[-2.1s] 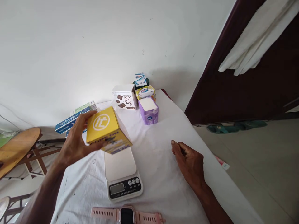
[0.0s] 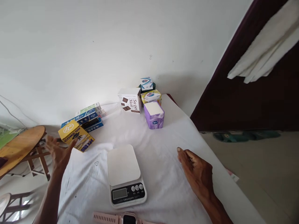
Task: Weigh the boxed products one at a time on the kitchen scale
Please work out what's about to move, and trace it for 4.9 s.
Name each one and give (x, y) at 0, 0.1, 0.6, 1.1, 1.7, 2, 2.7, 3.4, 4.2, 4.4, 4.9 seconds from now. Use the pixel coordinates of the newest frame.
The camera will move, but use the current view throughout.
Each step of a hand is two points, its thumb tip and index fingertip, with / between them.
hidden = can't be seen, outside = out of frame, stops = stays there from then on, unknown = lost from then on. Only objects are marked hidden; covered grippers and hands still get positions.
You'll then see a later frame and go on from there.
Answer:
purple tissue pack: (154, 115) (154, 115) (159, 115) (147, 120) (119, 155) (120, 156) (99, 125) stops
white Super Meal box: (130, 100) (130, 100) (130, 100) (130, 100) (130, 100) (130, 100) (130, 100) (134, 102) (132, 104) (127, 115) (115, 157)
left hand: (78, 139)/(54, 132) (83, 135)/(52, 127) (170, 113)/(146, 98) (146, 119)/(136, 111) (119, 164)/(111, 141) (127, 169)/(112, 138) (99, 125)/(97, 115) (127, 107)/(127, 90) (130, 105)/(128, 95) (125, 117)/(121, 100) (113, 163)/(112, 137)

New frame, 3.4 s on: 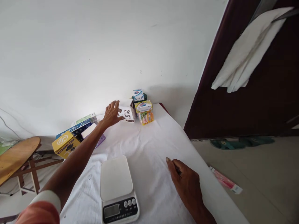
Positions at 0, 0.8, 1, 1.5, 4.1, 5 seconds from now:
white Super Meal box: (126, 113) (124, 115) (117, 126) (106, 168) (66, 163) (66, 163)
left hand: (121, 118)/(120, 102) (123, 115)/(121, 106) (116, 128)/(113, 112) (103, 175)/(103, 148) (79, 169)/(46, 164) (148, 111)/(138, 103)
right hand: (167, 160)/(178, 175) (168, 160)/(179, 175) (167, 160)/(179, 176) (165, 161)/(177, 177) (165, 162)/(176, 175) (167, 159)/(170, 172)

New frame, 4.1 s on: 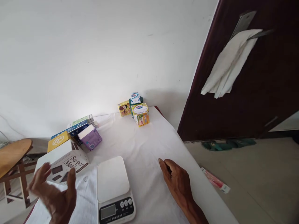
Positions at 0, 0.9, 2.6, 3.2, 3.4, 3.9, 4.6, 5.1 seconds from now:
yellow and white soap box: (140, 108) (140, 108) (111, 179) (112, 178) (104, 163) (85, 127) (87, 127) (84, 129)
left hand: (77, 170)/(43, 165) (144, 113)/(135, 105) (110, 192)/(103, 174) (110, 190)/(109, 168) (102, 172)/(101, 155) (85, 133)/(81, 125) (94, 128)/(90, 118) (141, 100)/(132, 95)
right hand: (160, 161)/(170, 174) (162, 159)/(165, 171) unknown

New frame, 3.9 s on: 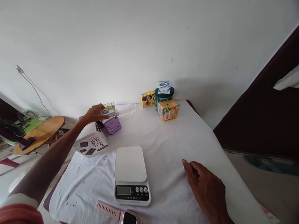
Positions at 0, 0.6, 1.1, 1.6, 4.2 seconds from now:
blue and white soap box: (164, 87) (164, 87) (164, 87) (163, 83) (84, 117)
left hand: (108, 117)/(105, 110) (116, 114)/(113, 103) (175, 89)/(163, 82) (165, 85)/(160, 81) (85, 121)/(84, 115)
right hand: (184, 162)/(194, 178) (186, 162)/(194, 177) (188, 162)/(194, 177) (188, 162)/(193, 176) (180, 163)/(188, 176)

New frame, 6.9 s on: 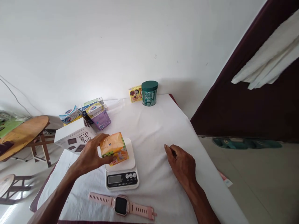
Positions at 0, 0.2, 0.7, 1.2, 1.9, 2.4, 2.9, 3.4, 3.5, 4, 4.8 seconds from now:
orange tissue pack: (114, 149) (113, 150) (112, 150) (90, 154) (78, 150) stops
green lidded tub: (149, 93) (149, 93) (149, 93) (149, 93) (149, 93) (150, 92) (151, 93) (132, 118) (123, 128) (112, 144) (101, 149)
left hand: (114, 155)/(111, 139) (113, 157)/(110, 141) (112, 161)/(101, 139) (91, 160)/(84, 151) (81, 155)/(55, 147) (158, 96)/(145, 83) (159, 90)/(148, 81) (140, 120)/(128, 93) (130, 133)/(119, 105) (116, 150)/(105, 124) (110, 156)/(95, 145)

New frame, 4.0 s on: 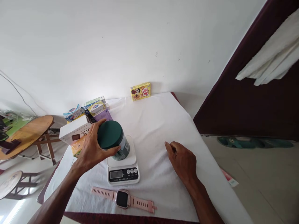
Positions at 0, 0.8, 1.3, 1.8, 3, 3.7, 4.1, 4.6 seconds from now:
green lidded tub: (114, 140) (103, 145) (79, 165) (87, 158) (89, 159) stops
flat yellow cartoon box: (141, 91) (141, 91) (141, 91) (141, 91) (136, 94) (140, 111) (116, 149) (117, 151)
left hand: (118, 145)/(107, 120) (112, 151)/(97, 141) (88, 168)/(73, 164) (97, 160)/(77, 158) (66, 144)/(75, 143) (61, 172)/(69, 168) (71, 178)/(78, 170) (68, 181)/(75, 172)
right hand: (167, 143)/(174, 155) (165, 145)/(172, 156) (161, 147)/(169, 156) (159, 147)/(168, 157) (134, 97)/(134, 91) (138, 111)/(143, 106) (117, 148)/(118, 139) (122, 162)/(134, 137)

